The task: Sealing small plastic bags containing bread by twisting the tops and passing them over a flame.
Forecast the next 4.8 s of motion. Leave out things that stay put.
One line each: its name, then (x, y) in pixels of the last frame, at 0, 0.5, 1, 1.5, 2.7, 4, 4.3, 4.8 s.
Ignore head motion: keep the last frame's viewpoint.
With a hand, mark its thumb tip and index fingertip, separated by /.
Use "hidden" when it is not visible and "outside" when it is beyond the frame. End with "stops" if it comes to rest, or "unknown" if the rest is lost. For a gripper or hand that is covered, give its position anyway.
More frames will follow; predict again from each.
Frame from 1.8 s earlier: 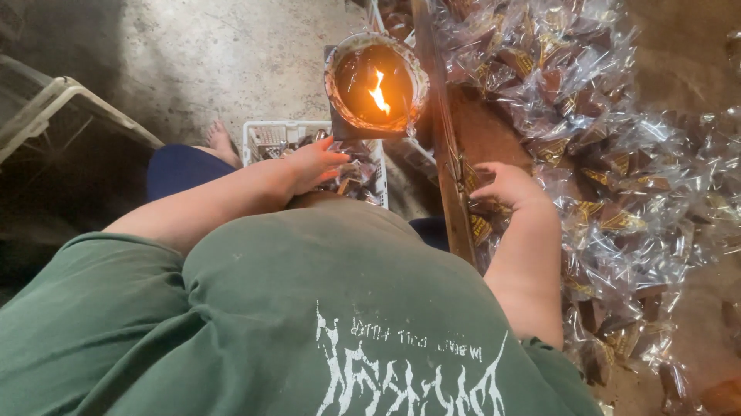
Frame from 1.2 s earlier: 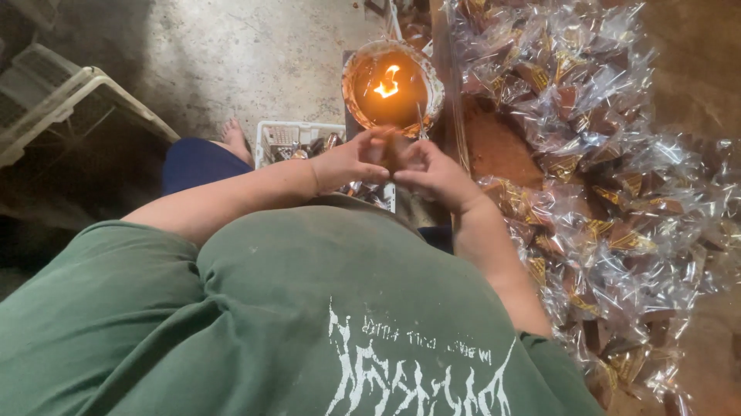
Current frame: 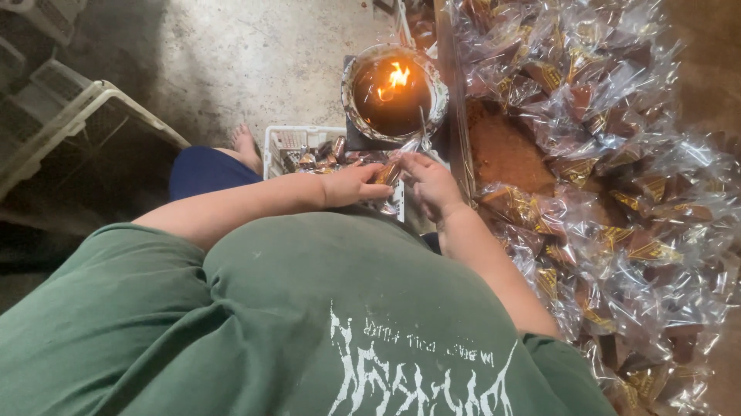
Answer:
small clear bag of brown bread: (390, 174) (374, 128) (378, 164) (379, 185) hidden hidden hidden hidden
bunch of clear bread bags: hidden hidden hidden hidden (598, 144) (598, 144) (574, 132) (537, 142)
left hand: (392, 196)/(384, 179) (374, 123)/(382, 148) (381, 164)/(373, 140) (377, 174)/(370, 160) (358, 134)/(366, 141) (227, 185)/(203, 171) (239, 179)/(216, 164) (240, 175)/(218, 159)
right hand: (402, 160)/(402, 157) (425, 142)/(418, 141) (402, 154)/(406, 159) (474, 163)/(478, 152) (388, 166)/(397, 135) (641, 122)/(651, 150) (559, 129)/(598, 152) (515, 160)/(551, 174)

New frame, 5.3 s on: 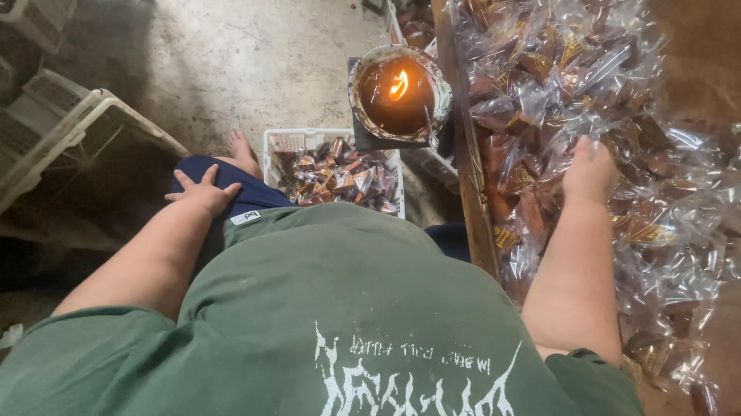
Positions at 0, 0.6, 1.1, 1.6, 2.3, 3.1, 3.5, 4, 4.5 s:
small clear bag of brown bread: hidden (394, 167) (385, 159) (394, 136) (390, 163) hidden hidden hidden hidden
small clear bag of brown bread: hidden hidden hidden hidden hidden (499, 143) (389, 178) stops
left hand: (238, 182)/(212, 168) (389, 180)/(387, 156) (379, 149)/(376, 147) (404, 153)/(404, 153) (387, 164)/(379, 148) (370, 168)/(364, 158) (388, 192)/(392, 157) (375, 165)/(368, 164) (395, 201)/(388, 170)
right hand: (581, 141)/(572, 160) (418, 152)/(420, 153) (405, 159)/(408, 156) (463, 127)/(456, 127) (410, 148)/(408, 156) (476, 150)/(489, 145) (402, 171)/(409, 135) (415, 150)/(413, 134) (413, 145)/(412, 154)

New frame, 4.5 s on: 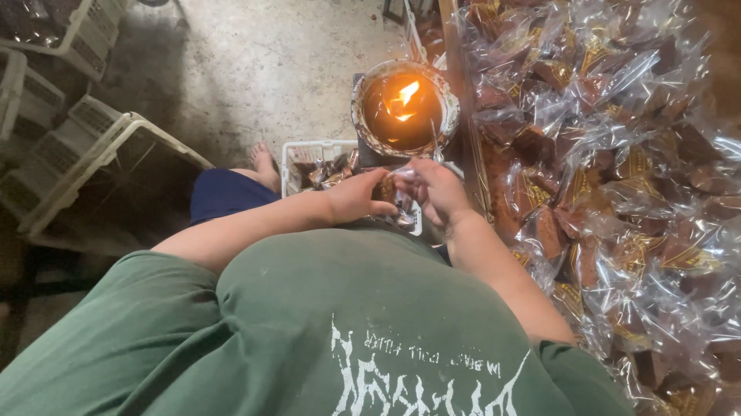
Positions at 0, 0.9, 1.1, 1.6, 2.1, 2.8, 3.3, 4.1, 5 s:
small clear bag of brown bread: hidden hidden hidden (518, 170) (393, 175) (387, 190) (393, 178) (386, 162) hidden
left hand: (396, 213)/(392, 180) (383, 184)/(383, 165) (378, 189)/(378, 173) (354, 175)/(345, 165) (396, 218)/(399, 155) (386, 182)/(381, 181) (392, 203)/(394, 157) (396, 157)/(397, 170) (359, 176)/(339, 166)
right hand: (414, 156)/(413, 164) (411, 157)/(406, 160) (379, 183)/(387, 199) (500, 187)/(512, 170) (425, 163)/(428, 171) (403, 173)/(414, 139) (402, 167)/(406, 177) (426, 150)/(422, 144) (505, 131)/(533, 112)

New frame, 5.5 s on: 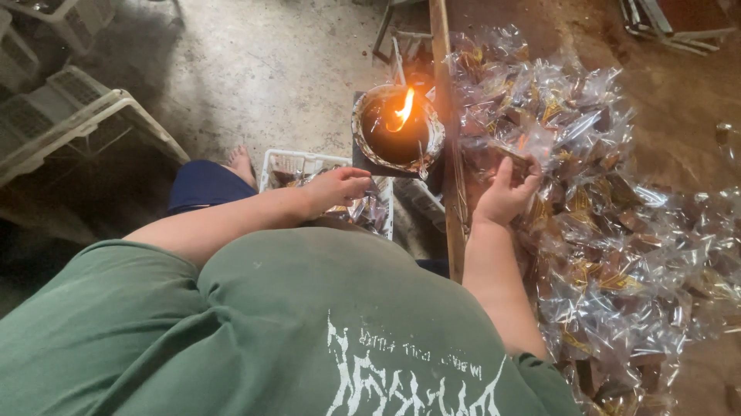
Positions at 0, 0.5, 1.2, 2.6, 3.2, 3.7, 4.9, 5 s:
small clear bag of brown bread: (520, 156) (368, 189) (369, 193) (354, 162) (332, 190) (325, 184) hidden hidden
left hand: (370, 180)/(368, 174) (371, 199)/(371, 176) (368, 189)/(370, 182) (344, 170)/(352, 196) (331, 173)/(331, 181) (327, 179)/(322, 178) (393, 168)/(388, 165) (392, 167)/(390, 169)
right hand: (501, 158)/(522, 156) (377, 187)/(379, 192) (376, 196)/(383, 191) (365, 140)/(358, 147) (399, 162)/(407, 160) (409, 156)/(419, 160) (394, 165)/(389, 158) (394, 162)/(393, 160)

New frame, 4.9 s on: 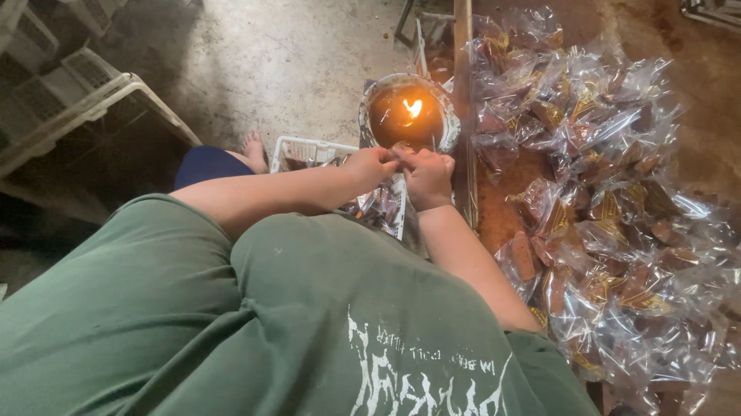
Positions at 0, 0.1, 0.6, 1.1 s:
left hand: (400, 169)/(395, 165) (398, 169)/(397, 169) (396, 174)/(393, 175) (388, 159)/(386, 167)

